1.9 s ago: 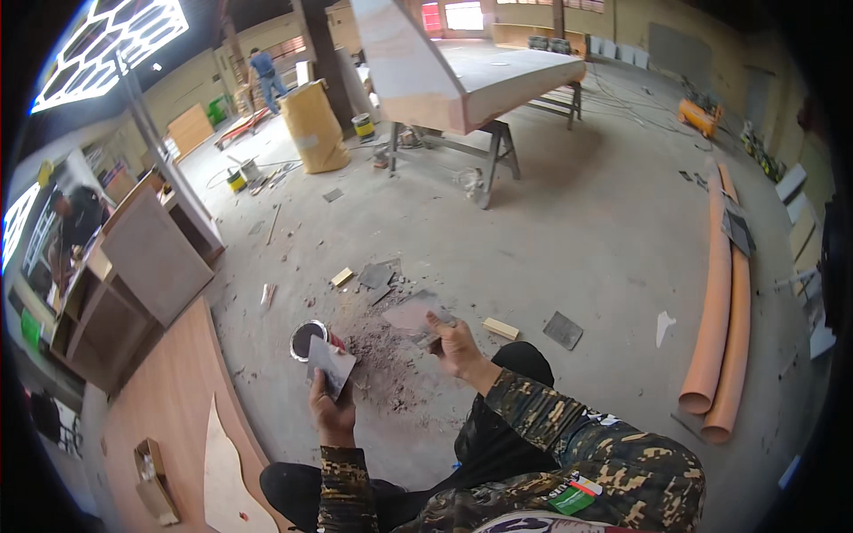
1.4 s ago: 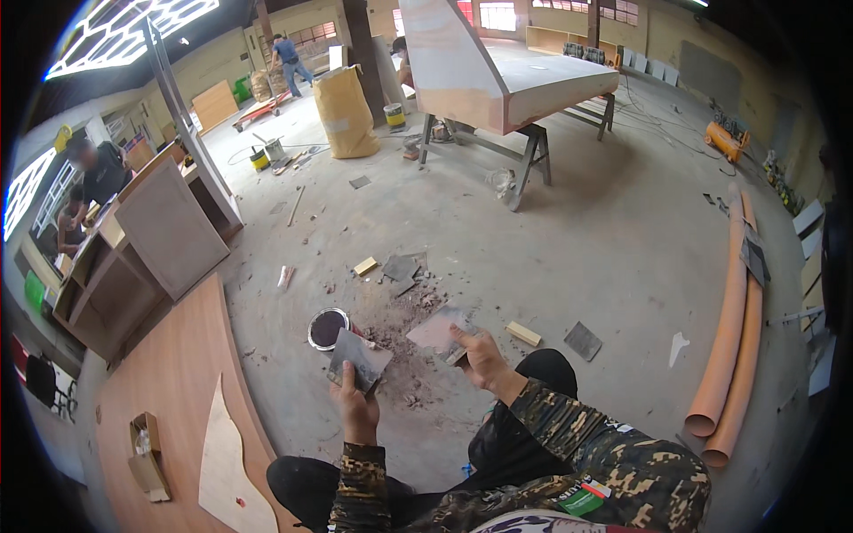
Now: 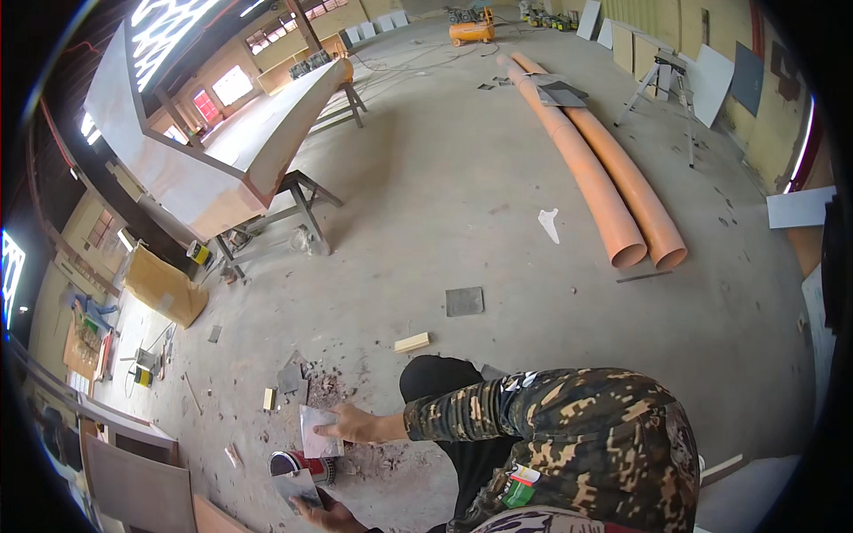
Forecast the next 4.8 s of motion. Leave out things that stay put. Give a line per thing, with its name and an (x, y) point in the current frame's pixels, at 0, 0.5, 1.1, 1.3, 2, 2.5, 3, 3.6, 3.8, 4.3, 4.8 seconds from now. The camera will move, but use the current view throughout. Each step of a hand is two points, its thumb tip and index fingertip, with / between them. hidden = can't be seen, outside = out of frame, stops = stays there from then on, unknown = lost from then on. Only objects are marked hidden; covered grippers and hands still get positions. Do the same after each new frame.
dark metal scraper: (297, 489) (309, 508) (310, 508) (306, 506) (284, 495) (302, 524) outside (302, 519) (307, 520) (314, 522) outside
pink-stained metal scraper: (321, 432) (318, 446) (314, 456) (311, 457) (311, 443) (317, 474) (332, 504) (341, 493) (343, 493) (340, 491) (338, 498)
left hand: (315, 490)/(294, 486) (328, 505)/(316, 503) (326, 503)/(314, 507) (312, 490)/(303, 493) (291, 493)/(279, 490) (310, 521)/(296, 522) outside (302, 526)/(296, 520) (307, 525)/(300, 520) (313, 524)/(307, 519) outside
right hand: (316, 431)/(317, 424) (312, 442)/(312, 433) (308, 456)/(312, 449) (306, 454)/(309, 441) (307, 442)/(303, 433) (312, 478)/(314, 476) (332, 497)/(333, 500) (340, 488)/(339, 491) stops

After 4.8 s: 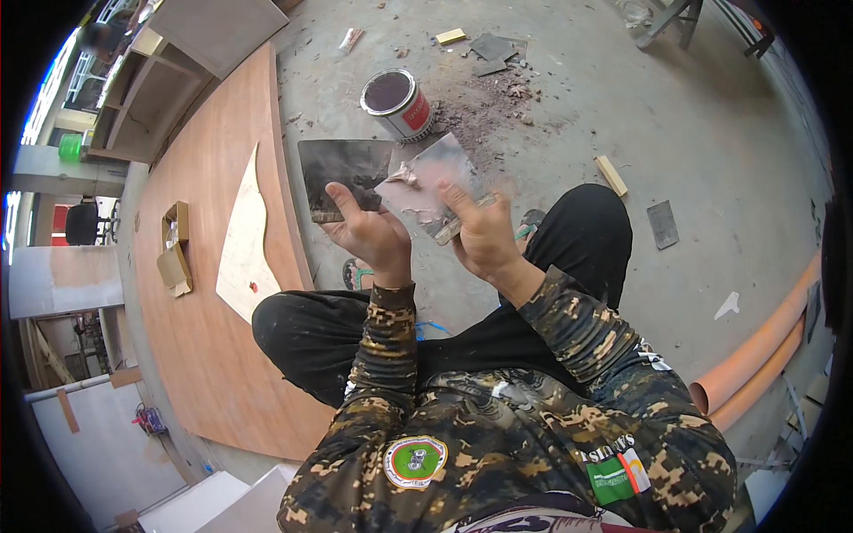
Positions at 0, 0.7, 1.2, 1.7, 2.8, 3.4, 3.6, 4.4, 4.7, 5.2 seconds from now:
dark metal scraper: (343, 177) (349, 180) (400, 181) (426, 178) (424, 177) (431, 184) (444, 183) (402, 179) (410, 177) (409, 165)
pink-stained metal scraper: (432, 187) (432, 189) (452, 163) (503, 140) (479, 146) (493, 153) (493, 159) (465, 170) (457, 183) (490, 185)
left hand: (337, 183)/(326, 175) (341, 188)/(329, 185) (395, 181)/(389, 166) (419, 179)/(404, 163) (415, 177)/(404, 157) (431, 187)/(416, 173) (447, 195)/(437, 174) (403, 181)/(397, 162) (405, 179)/(406, 162) (413, 172)/(401, 147)
right hand: (444, 185)/(439, 177) (448, 185)/(441, 178) (467, 163)/(460, 159) (488, 157)/(479, 157) (482, 170)/(479, 170) (487, 158)/(484, 148) (480, 176)/(482, 166) (459, 184)/(471, 157) (452, 195)/(465, 162) (489, 203)/(498, 193)

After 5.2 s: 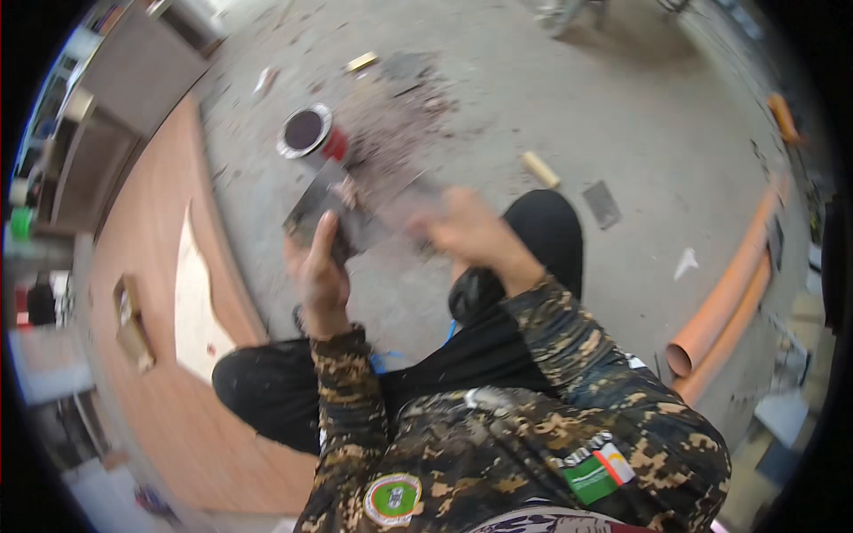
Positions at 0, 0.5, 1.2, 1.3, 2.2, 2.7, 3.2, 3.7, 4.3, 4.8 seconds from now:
dark metal scraper: (328, 211) (330, 230) (348, 222) (347, 222) (353, 230) (320, 231) (313, 229) (315, 236) (324, 236) (350, 249)
pink-stained metal scraper: (411, 213) (395, 255) (408, 210) (406, 212) (408, 240) (387, 274) (387, 260) (390, 260) (395, 235) (430, 193)
left hand: (333, 217)/(318, 194) (319, 229)/(321, 215) (335, 219)/(333, 203) (338, 219)/(334, 204) (353, 225)/(349, 216) (309, 230)/(303, 215) (307, 230)/(299, 218) (315, 237)/(309, 228) (324, 232)/(319, 224) (339, 242)/(334, 220)
right hand: (413, 232)/(420, 219) (395, 248)/(389, 243) (400, 211)/(407, 190) (396, 217)/(403, 195) (398, 237)/(408, 229) (396, 255)/(385, 260) (388, 249)/(383, 248) (389, 253)/(383, 250) (398, 221)/(393, 220) (428, 187)/(416, 186)

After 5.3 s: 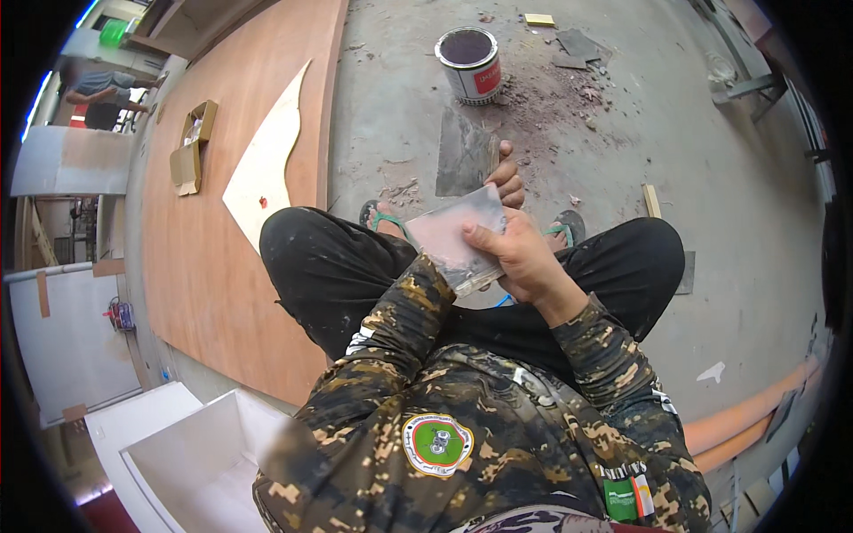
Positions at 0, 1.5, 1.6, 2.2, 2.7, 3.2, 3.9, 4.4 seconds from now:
dark metal scraper: (468, 151) (486, 129) (489, 128) (503, 143) (465, 128) (473, 136) (446, 142) (490, 134)
pink-stained metal scraper: (460, 239) (590, 158) (587, 159) (559, 179) (558, 213) (597, 161) (574, 160) (553, 178)
left hand: (474, 158)/(509, 143) (454, 116)/(480, 119) (460, 117)/(482, 119) (511, 147)/(498, 122) (471, 133)/(457, 102) (464, 132)/(462, 114) (432, 117)/(456, 123) (492, 129)/(478, 116)
right hand: (472, 223)/(461, 216) (591, 153)/(591, 148) (590, 152)/(590, 148) (556, 173)/(559, 165) (564, 209)/(568, 203) (625, 149)/(605, 139) (582, 152)/(581, 149) (547, 170)/(555, 158)

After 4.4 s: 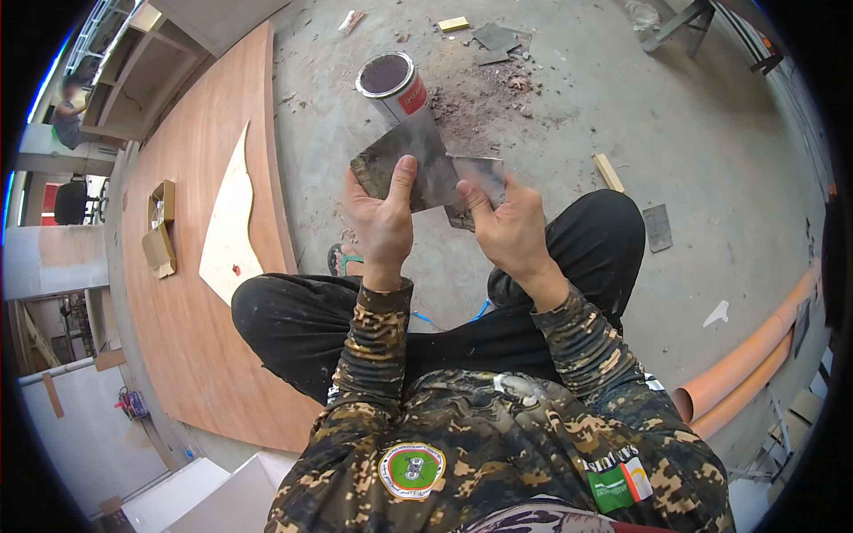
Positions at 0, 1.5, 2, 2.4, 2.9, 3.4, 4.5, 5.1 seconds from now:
dark metal scraper: (405, 163) (397, 185) (413, 181) (398, 178) (387, 165) (389, 187) (392, 162) hidden
pink-stained metal scraper: (476, 188) (513, 160) (398, 294) (410, 271) (468, 202) (496, 175) (456, 264) (455, 225)
left hand: (405, 157)/(391, 148) (373, 160)/(383, 153) (414, 180)/(438, 179) (379, 163)/(403, 174) (370, 149)/(375, 146) (380, 164)/(386, 162) (391, 163)/(370, 145) unknown
right hand: (467, 182)/(474, 166) (513, 156)/(508, 145) (401, 288)/(389, 273) (414, 265)/(406, 250) (478, 193)/(473, 182) (502, 169)/(507, 160) (454, 260)/(448, 242) (462, 207)/(454, 201)

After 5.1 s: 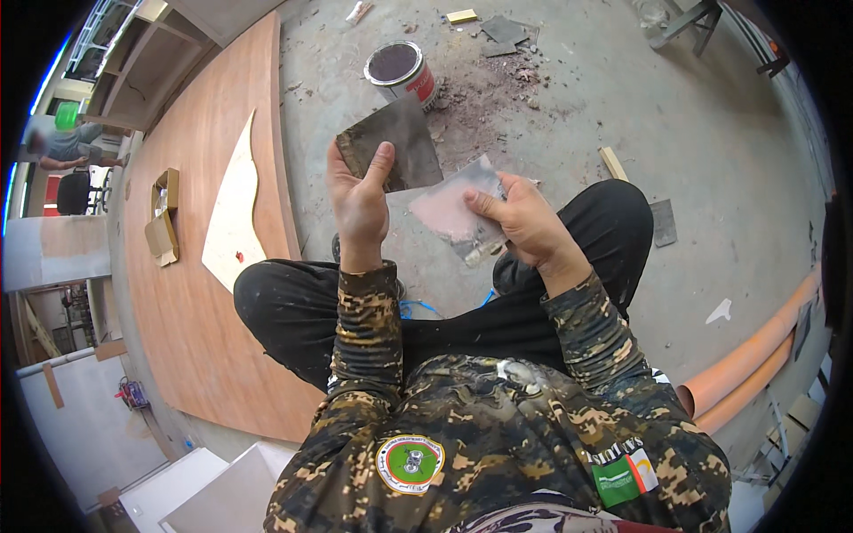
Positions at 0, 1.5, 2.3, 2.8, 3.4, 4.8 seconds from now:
dark metal scraper: hidden (408, 149) (456, 185) (412, 191) (431, 182) (439, 184)
pink-stained metal scraper: (462, 209) (477, 198) (466, 223) (543, 151) (461, 226) (477, 222)
right hand: (470, 191)/(461, 185) (476, 185)/(465, 179) (462, 205)/(459, 188) (563, 137)/(556, 129) (460, 219)/(465, 186) (487, 185)/(494, 165)

